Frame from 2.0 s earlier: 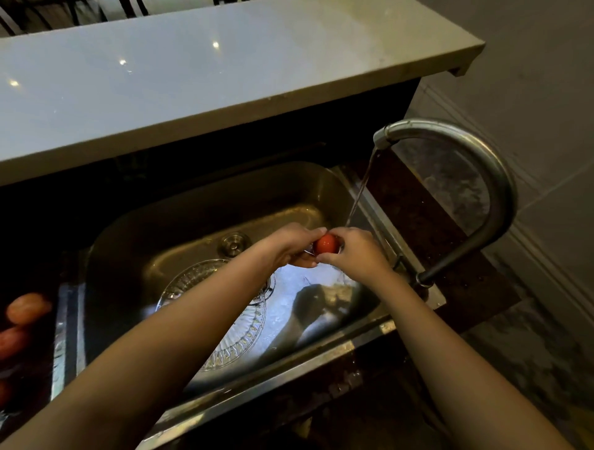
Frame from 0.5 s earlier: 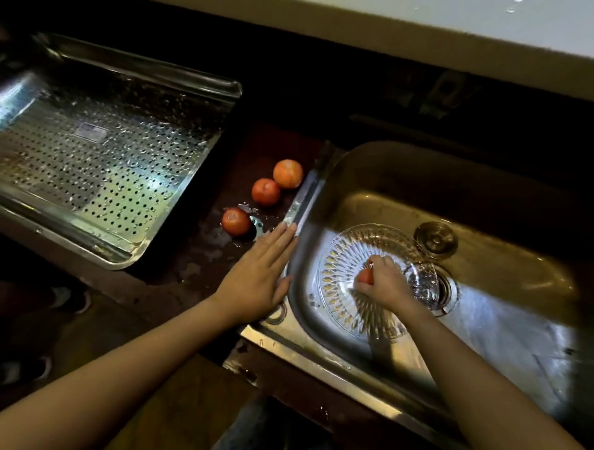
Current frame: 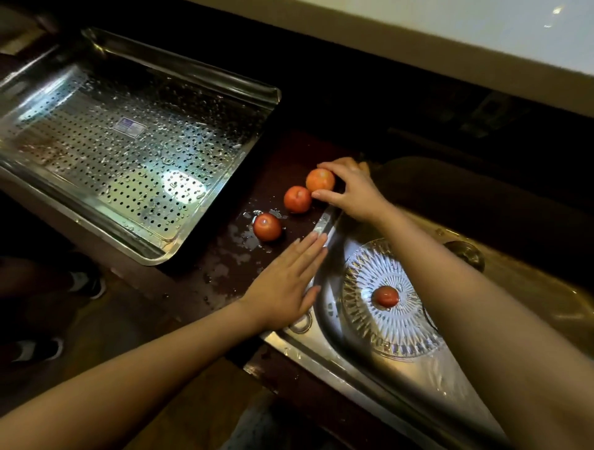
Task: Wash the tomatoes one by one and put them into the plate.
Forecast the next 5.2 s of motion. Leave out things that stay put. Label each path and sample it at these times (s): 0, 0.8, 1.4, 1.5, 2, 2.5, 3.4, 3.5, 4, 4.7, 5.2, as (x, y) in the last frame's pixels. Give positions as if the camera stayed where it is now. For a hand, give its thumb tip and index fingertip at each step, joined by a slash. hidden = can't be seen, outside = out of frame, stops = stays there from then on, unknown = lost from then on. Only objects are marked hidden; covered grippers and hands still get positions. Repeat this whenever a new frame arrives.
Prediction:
orange-red tomato: (320, 181) outside outside outside outside outside outside outside outside outside outside
left hand: (319, 286)/(323, 249) outside outside outside outside outside outside outside outside outside outside
right hand: (313, 194)/(320, 163) outside outside outside outside outside outside outside outside outside outside

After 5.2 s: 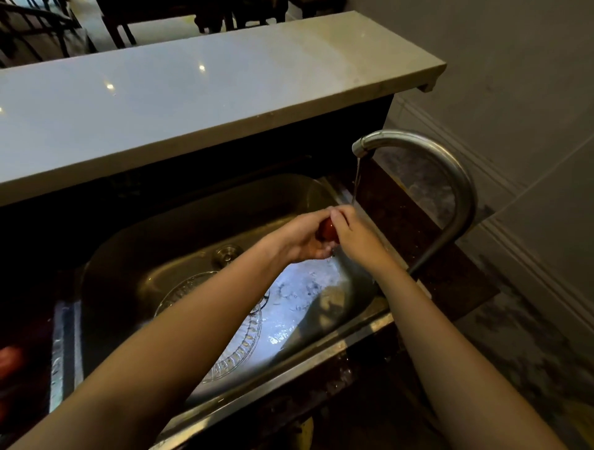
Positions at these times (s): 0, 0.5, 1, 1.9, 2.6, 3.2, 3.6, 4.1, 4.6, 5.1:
orange-red tomato: (329, 230) (311, 267) (237, 300) (214, 331) stops
round red tomato: (7, 362) (7, 362) (7, 362) (7, 362) (20, 322) (225, 213) (329, 214) (345, 213) (356, 205) hidden
left hand: (334, 208)/(342, 224) (314, 250)/(311, 268) (159, 321)/(160, 308) (103, 404)/(87, 375) (42, 371)/(36, 358) (210, 203)/(231, 206) (315, 204)/(330, 206) (341, 188)/(361, 204) (361, 184)/(374, 190) (346, 173)/(362, 187)
right hand: (332, 208)/(328, 208) (300, 278)/(314, 254) (237, 318)/(237, 292) (21, 367)/(4, 334) (36, 337)/(15, 305) (233, 202)/(218, 193) (340, 202)/(321, 196) (350, 189)/(338, 197) (363, 180)/(348, 185) (348, 174)/(338, 184)

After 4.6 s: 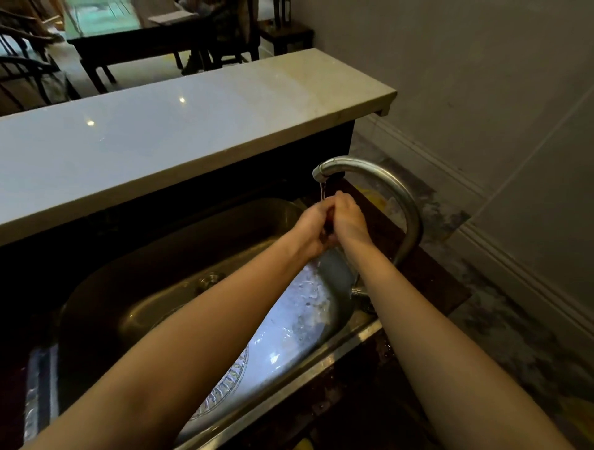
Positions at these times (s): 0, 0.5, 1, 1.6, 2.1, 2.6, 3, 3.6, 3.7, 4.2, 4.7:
round red tomato: (329, 219) hidden hidden (314, 222) (306, 266) (237, 305) (222, 321) hidden hidden hidden (116, 398)
left hand: (333, 199)/(345, 204) (318, 190)/(333, 202) (334, 194)/(348, 207) (314, 207)/(324, 220) (312, 258)/(312, 268) (205, 320)/(205, 311) (96, 425)/(80, 400) (103, 441)/(89, 413) outside/(83, 425) outside/(55, 446) outside
right hand: (335, 195)/(322, 201) (320, 191)/(312, 200) (339, 195)/(328, 207) (306, 227)/(306, 210) (290, 279)/(298, 260) (230, 325)/(228, 302) (225, 329)/(211, 312) (143, 338)/(126, 322) (87, 366)/(69, 347) outside outside

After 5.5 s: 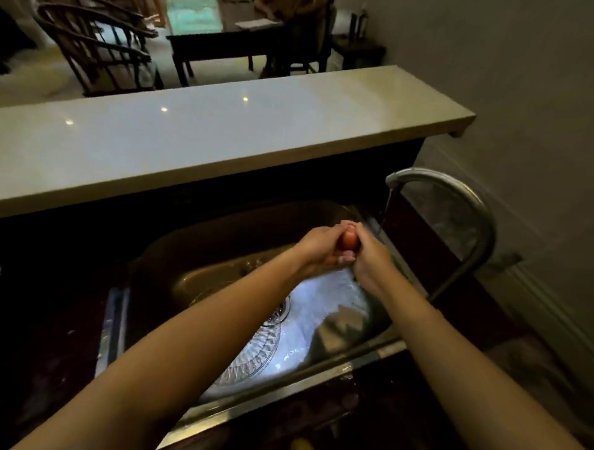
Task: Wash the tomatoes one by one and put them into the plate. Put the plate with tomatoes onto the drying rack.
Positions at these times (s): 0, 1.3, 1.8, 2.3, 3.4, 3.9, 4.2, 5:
round red tomato: (274, 315) (274, 315) (274, 315) (274, 315) (274, 315) (274, 315) (274, 315) (284, 324)
oval red tomato: (348, 240) (399, 234) (405, 229) (411, 223) (407, 232) (390, 242) (327, 265) (259, 303)
clear glass plate: (232, 336) (232, 336) (232, 336) (232, 336) (232, 336) (232, 336) (232, 336) (249, 322)
left hand: (346, 226)/(351, 233) (405, 220)/(417, 230) (395, 202)/(408, 215) (412, 206)/(428, 218) (418, 217)/(415, 221) (403, 227)/(404, 231) (344, 254)/(337, 254) (278, 323)/(274, 297)
right hand: (353, 225)/(338, 223) (407, 217)/(394, 222) (393, 209)/(382, 215) (421, 209)/(404, 220) (421, 295)/(413, 279) (431, 284)/(421, 283) (364, 270)/(357, 268) (289, 306)/(296, 319)

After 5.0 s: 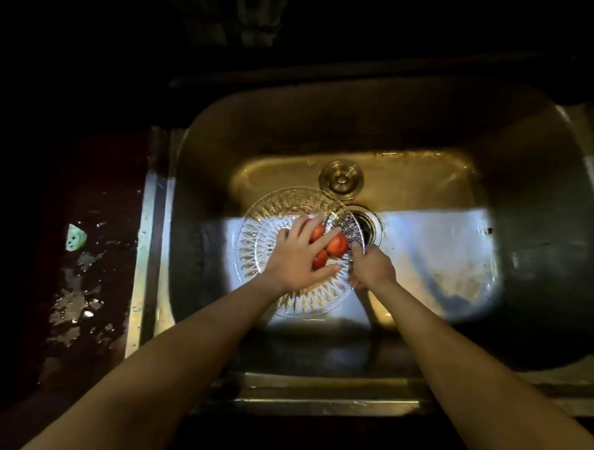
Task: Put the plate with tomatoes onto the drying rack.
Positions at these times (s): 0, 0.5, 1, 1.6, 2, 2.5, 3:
orange-red tomato: (318, 259) (313, 237) (304, 215) (213, 252) outside outside outside
round red tomato: (336, 245) (328, 223) (328, 207) (303, 184) (68, 311) outside outside
clear glass plate: (299, 251) (286, 252) (270, 246) (147, 273) outside outside outside
left hand: (339, 265)/(337, 226) (334, 231)/(332, 203) (338, 206)/(340, 181) (339, 161)/(356, 135) (220, 218)/(230, 142) outside outside
right hand: (356, 240)/(359, 255) (358, 220)/(347, 240) (374, 226)/(364, 229) (380, 197)/(365, 209) (276, 196)/(269, 216) outside outside

